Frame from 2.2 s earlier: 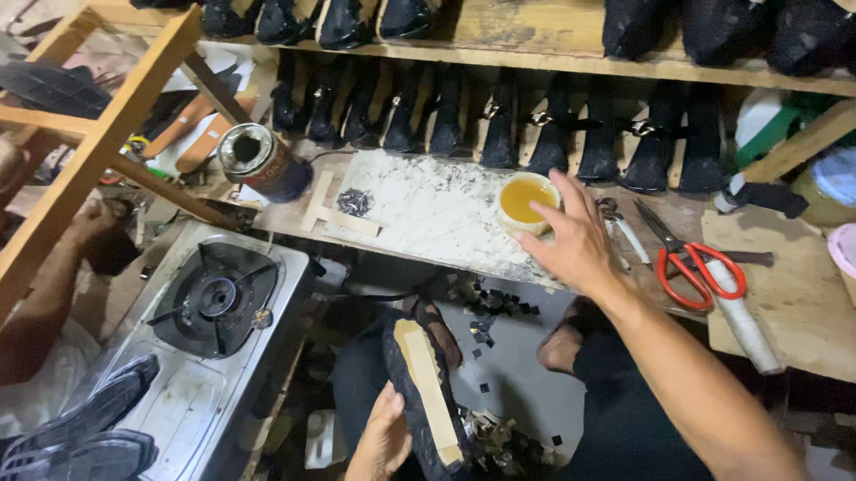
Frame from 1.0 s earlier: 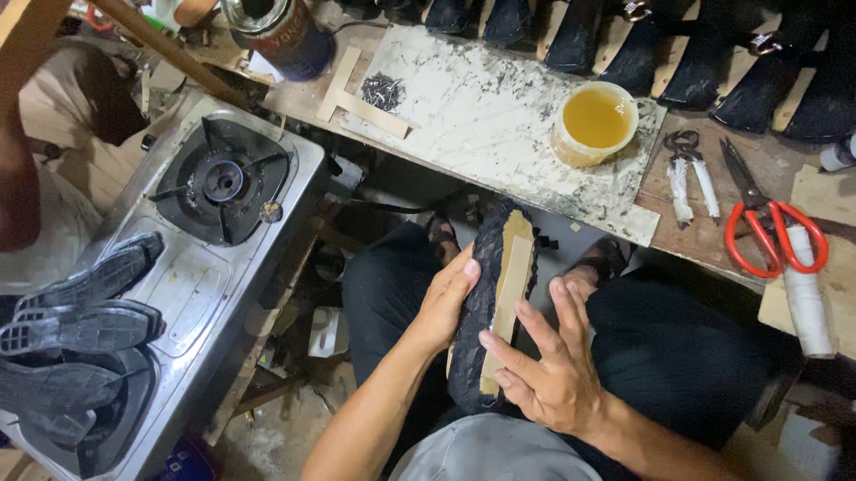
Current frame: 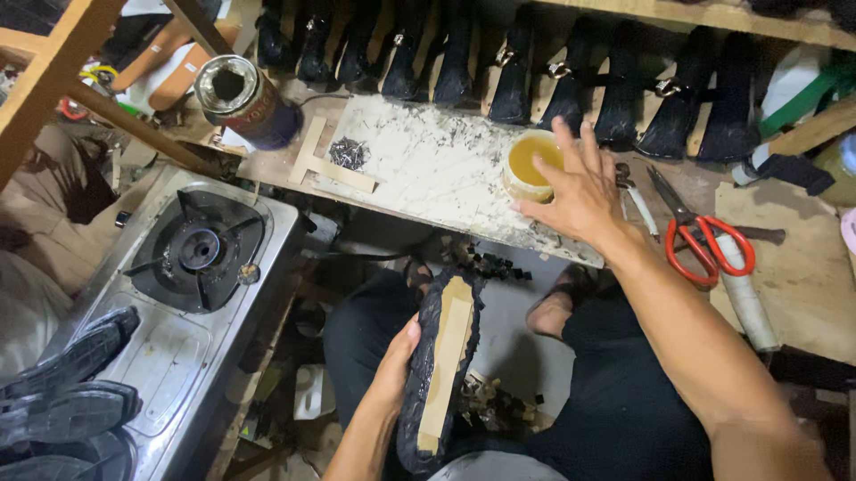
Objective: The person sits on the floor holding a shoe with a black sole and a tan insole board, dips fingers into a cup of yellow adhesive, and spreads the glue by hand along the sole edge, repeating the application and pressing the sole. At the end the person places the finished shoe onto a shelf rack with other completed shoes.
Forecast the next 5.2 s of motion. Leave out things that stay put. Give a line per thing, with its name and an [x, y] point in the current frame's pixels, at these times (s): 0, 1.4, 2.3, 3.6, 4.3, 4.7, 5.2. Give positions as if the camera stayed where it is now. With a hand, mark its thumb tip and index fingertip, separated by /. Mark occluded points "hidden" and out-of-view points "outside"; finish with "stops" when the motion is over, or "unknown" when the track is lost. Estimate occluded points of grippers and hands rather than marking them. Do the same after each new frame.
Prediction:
black shoe with tan insole board: [441, 367] [466, 365] [440, 355] [463, 362] [464, 364] [399, 315] [450, 340]
left hand: [416, 323]/[444, 306] [458, 323]/[481, 297] [409, 312]/[434, 288] [450, 335]/[468, 292] [458, 340]/[472, 295] [355, 308]/[399, 269] [407, 334]/[436, 297]
right hand: [521, 207]/[538, 164] [497, 354]/[477, 333] [517, 199]/[535, 157] [483, 357]/[462, 340] [500, 314]/[490, 285] [531, 256]/[529, 233] [521, 195]/[538, 173]

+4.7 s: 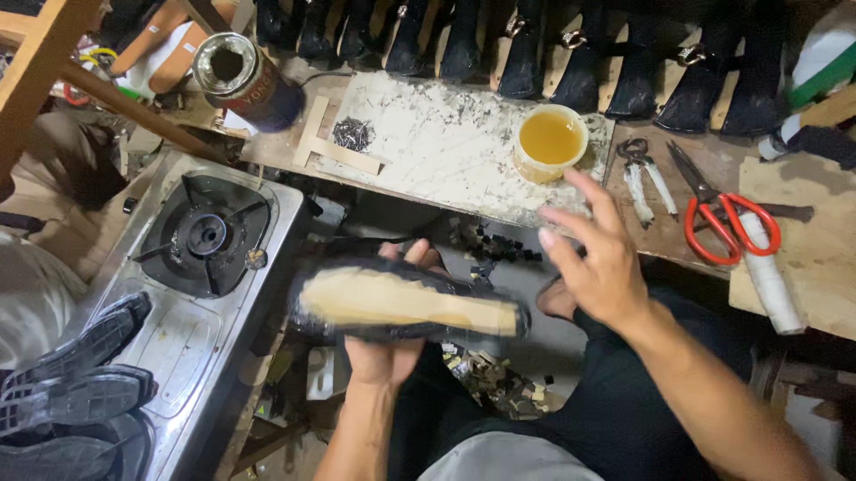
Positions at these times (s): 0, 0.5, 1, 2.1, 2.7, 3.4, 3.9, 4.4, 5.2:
black shoe with tan insole board: [408, 301] [461, 325] [475, 301] [488, 315] [484, 309] [441, 346] [473, 295] [484, 296] [495, 322]
left hand: [363, 294]/[408, 254] [416, 319]/[445, 282] [441, 285]/[462, 260] [457, 290]/[483, 277] [455, 296]/[466, 264] [403, 346]/[431, 297] [443, 284]/[453, 257] [456, 292]/[460, 258] [464, 330]/[475, 284]
right hand: [546, 238]/[543, 214] [534, 174]/[552, 150] [500, 337]/[486, 315] [487, 399]/[465, 380] [480, 380]/[464, 354] [541, 180]/[561, 148] [472, 378]/[463, 324] [481, 392]/[465, 365] [520, 322]/[508, 293]

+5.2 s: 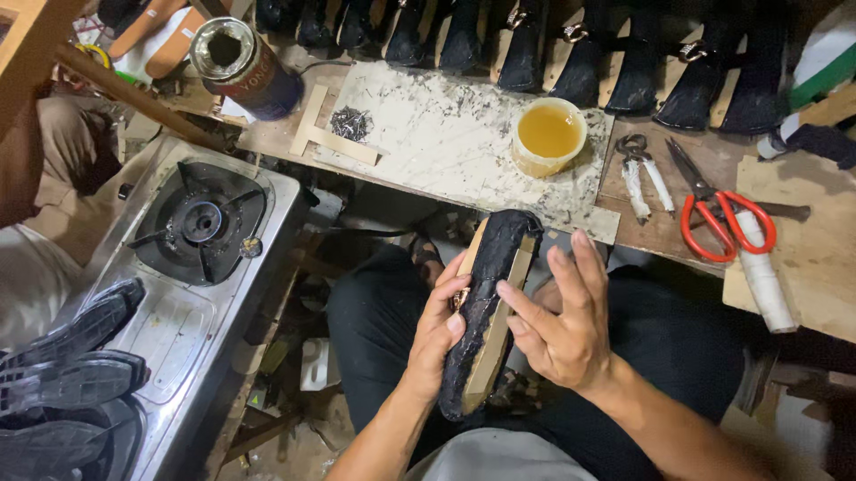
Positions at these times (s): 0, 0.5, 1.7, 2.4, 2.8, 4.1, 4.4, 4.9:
black shoe with tan insole board: [488, 314] [451, 318] [472, 317] [466, 322] [435, 325] [452, 327] [459, 314] [460, 306]
left hand: [457, 322]/[469, 277] [422, 316]/[438, 267] [444, 304]/[462, 273] [442, 317]/[458, 280] [400, 308]/[434, 276] [423, 308]/[448, 280] [432, 299]/[450, 273] [436, 285]/[448, 263]
right hand: [513, 314]/[502, 286] [543, 193]/[550, 164] [483, 326]/[471, 301] [523, 267]/[516, 241] [536, 214]/[540, 192] [488, 291]/[479, 262] [471, 323]/[458, 288] [459, 349]/[444, 324]

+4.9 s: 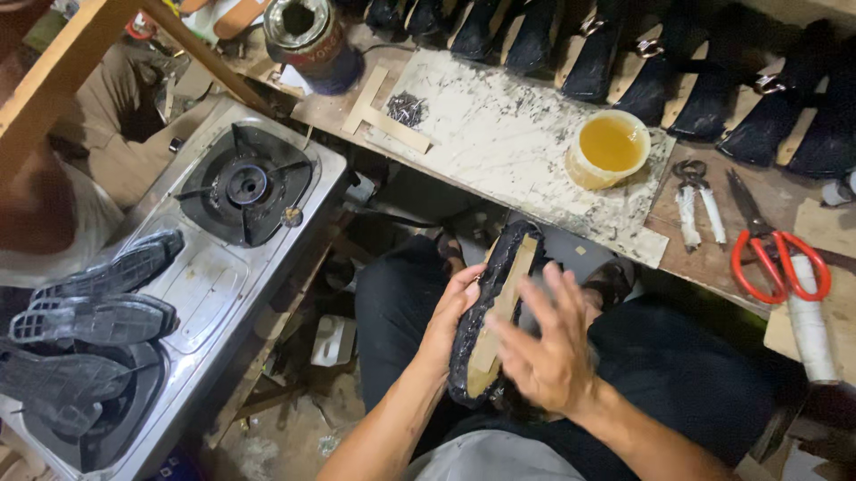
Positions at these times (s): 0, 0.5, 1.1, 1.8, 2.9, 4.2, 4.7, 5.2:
black shoe with tan insole board: [495, 314] [487, 302] [479, 320] [483, 289] [496, 289] [494, 289] [508, 301] [504, 304]
left hand: [474, 289]/[487, 269] [460, 277]/[474, 255] [387, 288]/[484, 301] [452, 298]/[468, 258] [472, 295]/[478, 255] [469, 287]/[484, 259] [484, 289]/[498, 268] [486, 290]/[498, 275]
right hand: [492, 358]/[481, 330] [483, 391]/[470, 362] [566, 318]/[559, 242] [580, 228]/[582, 225] [510, 371]/[501, 331] [529, 324]/[518, 306] [506, 370]/[485, 347] [508, 362]/[490, 340]

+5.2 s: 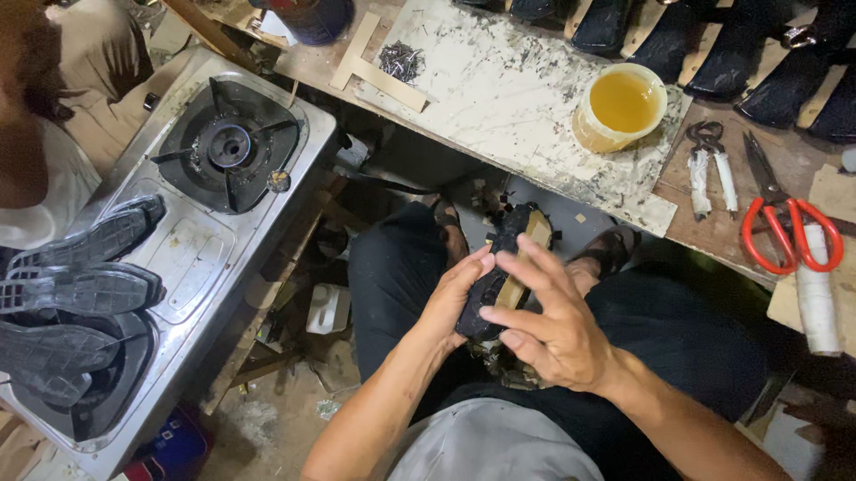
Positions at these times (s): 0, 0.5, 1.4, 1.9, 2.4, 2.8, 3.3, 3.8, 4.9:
black shoe with tan insole board: [504, 274] [510, 278] [502, 259] [502, 269] [473, 292] [468, 296] [493, 306] [491, 305] [487, 302]
left hand: [486, 260]/[499, 243] [486, 261]/[510, 268] [480, 269]/[478, 226] [476, 288]/[477, 235] [434, 299]/[461, 251] [424, 307]/[460, 257] [462, 326]/[480, 264] [459, 319]/[478, 264] [443, 307]/[485, 263]
right hand: [510, 334]/[491, 312] [498, 340]/[486, 312] [504, 365]/[490, 331] [509, 336]/[495, 308] [596, 157]/[619, 119] [605, 163]/[604, 165] [550, 269]/[539, 231] [522, 297]/[514, 268] [545, 276]/[527, 245]

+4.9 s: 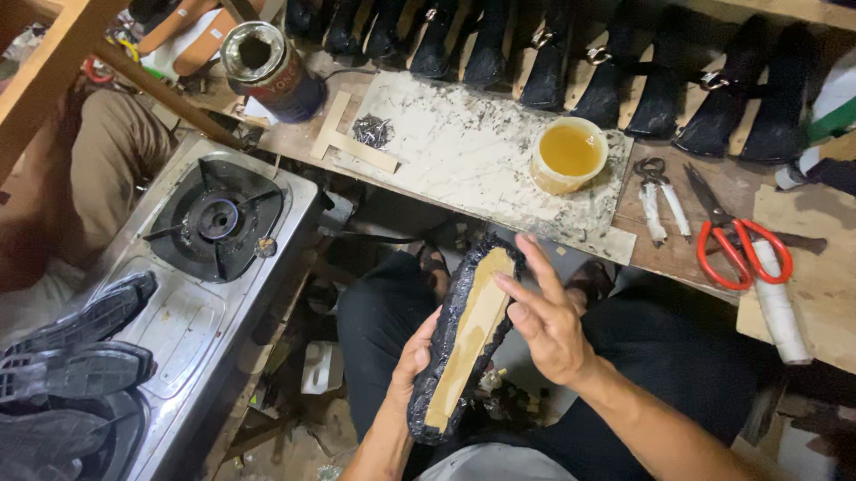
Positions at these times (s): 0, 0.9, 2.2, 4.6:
black shoe with tan insole board: [465, 339] [466, 316] [517, 272] outside
left hand: [423, 349]/[462, 302] [430, 324]/[457, 281] [435, 316]/[472, 270] outside
right hand: [514, 309]/[496, 282] [480, 396]/[458, 370] [556, 331]/[590, 284] unknown

